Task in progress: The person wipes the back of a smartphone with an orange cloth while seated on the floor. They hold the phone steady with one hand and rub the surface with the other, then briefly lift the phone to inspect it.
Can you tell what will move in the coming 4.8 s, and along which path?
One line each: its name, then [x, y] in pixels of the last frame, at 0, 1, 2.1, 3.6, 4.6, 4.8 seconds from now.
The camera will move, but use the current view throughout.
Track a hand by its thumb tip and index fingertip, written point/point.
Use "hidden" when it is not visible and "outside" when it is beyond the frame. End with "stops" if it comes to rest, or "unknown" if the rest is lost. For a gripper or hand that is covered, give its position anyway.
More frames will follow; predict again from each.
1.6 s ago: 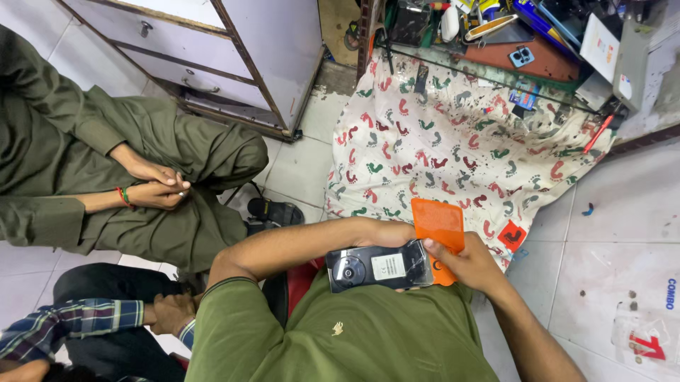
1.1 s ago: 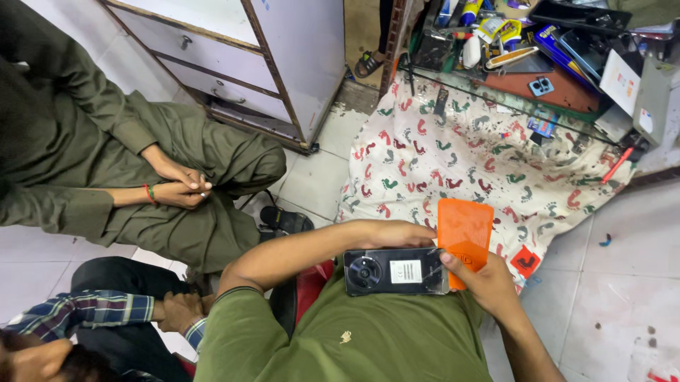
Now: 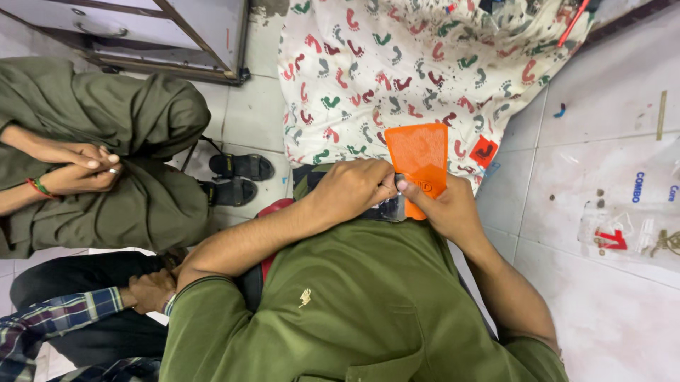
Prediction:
black smartphone with white label: [361, 202] [362, 194] [368, 191] [360, 176] stops
orange plastic squeegee card: [418, 167] [436, 170] [454, 177] [433, 188] [441, 170] [438, 169]
left hand: [393, 181]/[379, 177] [393, 175]/[381, 173] [301, 108]/[309, 88] [361, 133]/[357, 126] stops
right hand: [405, 184]/[407, 176] [408, 197]/[410, 190] [422, 198]/[425, 191] [416, 190]/[418, 194] [418, 194]/[417, 192] [419, 188]/[422, 196]

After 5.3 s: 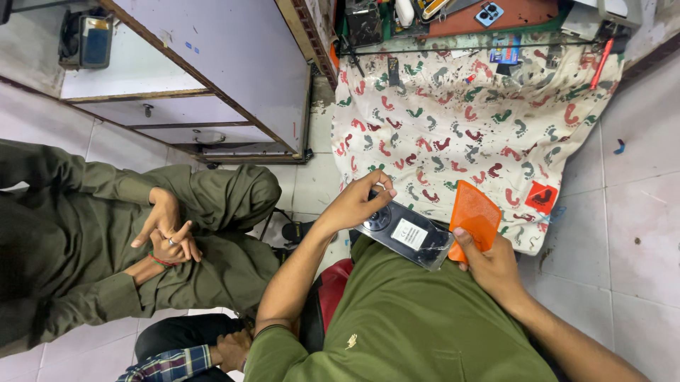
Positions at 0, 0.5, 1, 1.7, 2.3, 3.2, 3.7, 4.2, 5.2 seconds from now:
black smartphone with white label: [402, 229] [403, 231] [405, 235] [407, 238] [409, 235] [409, 234] [403, 230] [403, 242] [407, 244]
orange plastic squeegee card: [474, 220] [479, 214] [453, 227] [472, 228] [479, 218] [490, 219] [487, 218] [479, 232] [479, 237]
left hand: [393, 196]/[389, 192] [392, 197]/[389, 192] [398, 201]/[396, 196] [401, 204]/[399, 199] [402, 204]/[399, 198] [405, 201]/[403, 194] [400, 201]/[397, 195] [404, 210]/[406, 201] [412, 209]/[411, 200]
right hand: [457, 231]/[456, 243] [460, 238]/[461, 241] [456, 236]/[459, 230] [457, 238]/[464, 239] [461, 230]/[463, 238] [464, 240]/[468, 244] [458, 238]/[462, 241] [451, 248]/[456, 253] [451, 248]/[456, 252]

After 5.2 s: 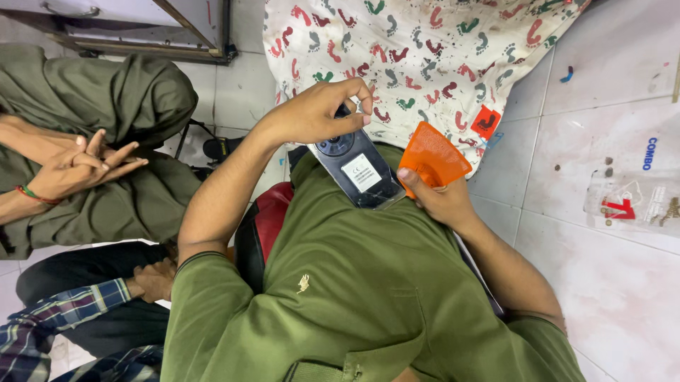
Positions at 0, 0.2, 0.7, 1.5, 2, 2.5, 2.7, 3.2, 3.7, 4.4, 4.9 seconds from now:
black smartphone with white label: [355, 163] [355, 164] [359, 167] [360, 167] [360, 166] [367, 174] [366, 171] [360, 166] [359, 166] [362, 171] [364, 171]
orange plastic squeegee card: [432, 159] [425, 164] [447, 148] [438, 162] [435, 158] [443, 152] [448, 152] [460, 160] [454, 163] [448, 142] [423, 157]
left hand: [365, 122]/[365, 111] [365, 124]/[364, 113] [373, 127]/[370, 114] [373, 127]/[372, 113] [374, 129]/[377, 114] [385, 137]/[390, 120] [384, 137]/[389, 118] [376, 129]/[376, 113] [370, 128]/[370, 112] [380, 131]/[383, 116] [384, 132]/[387, 119]
right hand: [402, 170]/[406, 174] [402, 179]/[407, 178] [410, 175]/[410, 171] [402, 175]/[403, 179] [399, 175]/[402, 178] [398, 159]/[398, 163] [404, 164]/[405, 165] [413, 176]/[414, 171] [411, 184]/[415, 175] [397, 172]/[401, 168] [397, 176]/[398, 173]

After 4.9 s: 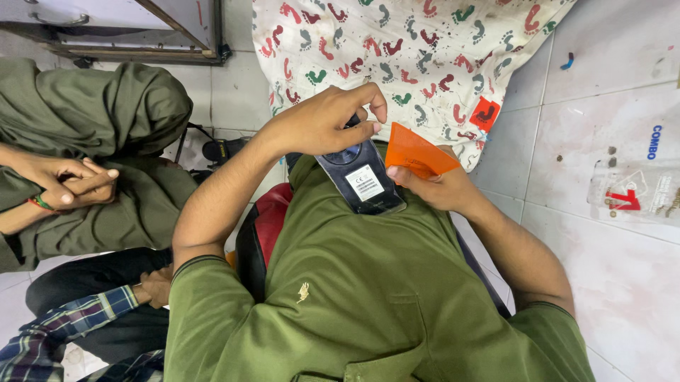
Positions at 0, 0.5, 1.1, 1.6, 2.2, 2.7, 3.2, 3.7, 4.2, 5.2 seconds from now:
black smartphone with white label: [359, 170] [365, 171] [367, 170] [371, 170] [371, 168] [382, 169] [384, 171] [384, 165] stops
orange plastic squeegee card: [419, 153] [427, 133] [434, 118] [439, 117] [436, 132] [455, 105] [444, 106] [446, 75] [447, 80] [434, 80]
left hand: [377, 130]/[379, 116] [383, 130]/[392, 112] [389, 108]/[397, 109] [401, 112]/[416, 87] [381, 142]/[385, 114] [391, 156]/[404, 92] [391, 140]/[407, 86] [363, 89]/[390, 108] [414, 108]/[398, 104] [406, 111]/[405, 89]
right hand: [392, 173]/[393, 170] [390, 147]/[386, 145] [391, 137]/[390, 132] [400, 121]/[399, 112] [400, 145]/[398, 143] [410, 117]/[411, 116] [412, 139]/[413, 123] [423, 117]/[427, 127] [422, 122]/[417, 108] [418, 121]/[428, 128]

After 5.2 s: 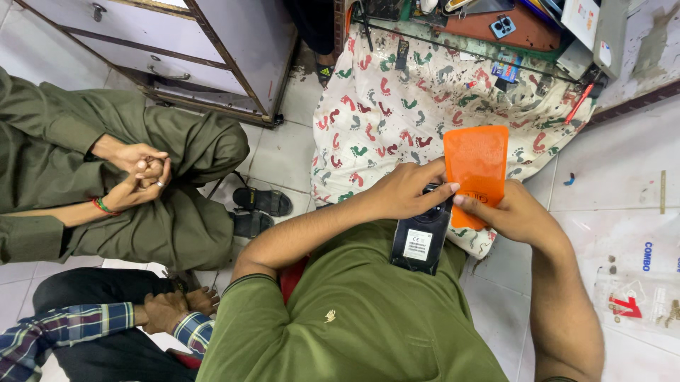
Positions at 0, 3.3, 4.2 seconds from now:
glossy blue smartphone: hidden [361, 23] [392, 151]
left hand: [452, 189]/[453, 173] outside [397, 138]/[390, 103]
right hand: [458, 200]/[464, 208] [460, 191]/[453, 194] [463, 189]/[457, 188]

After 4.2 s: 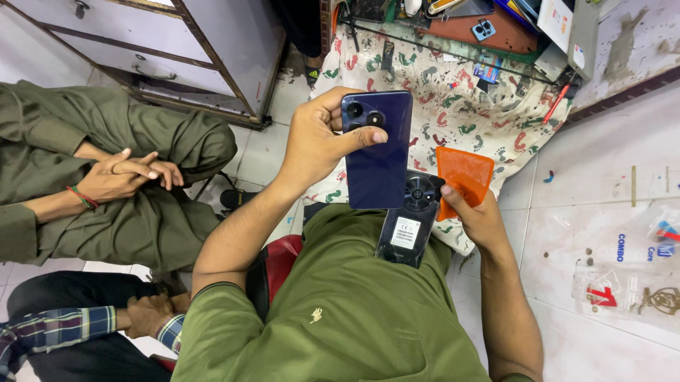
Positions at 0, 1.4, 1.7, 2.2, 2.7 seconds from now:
glossy blue smartphone: [377, 150] [367, 135] [366, 131] [363, 125] [312, 127]
left hand: [382, 136]/[375, 102] [348, 103]/[358, 88] [347, 99]/[355, 84] [340, 94]/[352, 87] [303, 86]/[346, 66]

